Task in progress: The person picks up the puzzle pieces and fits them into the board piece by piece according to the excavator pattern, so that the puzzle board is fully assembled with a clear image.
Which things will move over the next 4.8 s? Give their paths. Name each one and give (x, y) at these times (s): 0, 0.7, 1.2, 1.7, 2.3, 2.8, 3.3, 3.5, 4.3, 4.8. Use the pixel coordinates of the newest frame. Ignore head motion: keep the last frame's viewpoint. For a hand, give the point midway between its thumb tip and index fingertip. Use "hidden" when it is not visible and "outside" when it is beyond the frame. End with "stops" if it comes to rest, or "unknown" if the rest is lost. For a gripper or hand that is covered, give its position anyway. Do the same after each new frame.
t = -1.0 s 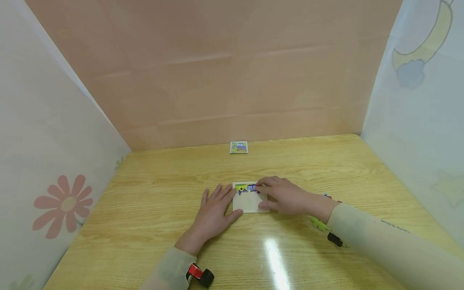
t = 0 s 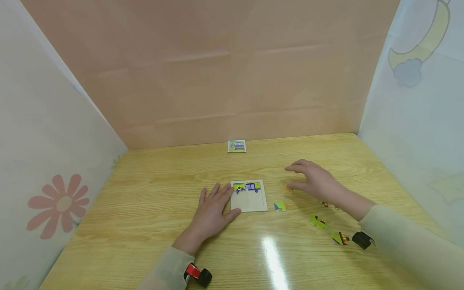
green puzzle piece with orange patch: (289, 188) (291, 187) (291, 187) (291, 187) (291, 186) (276, 183) (249, 187) (243, 190) (239, 195) (238, 194)
right hand: (291, 179) (298, 187) (297, 190) (298, 190) (297, 189) (284, 187) (256, 192) (251, 194) (246, 198) (246, 199)

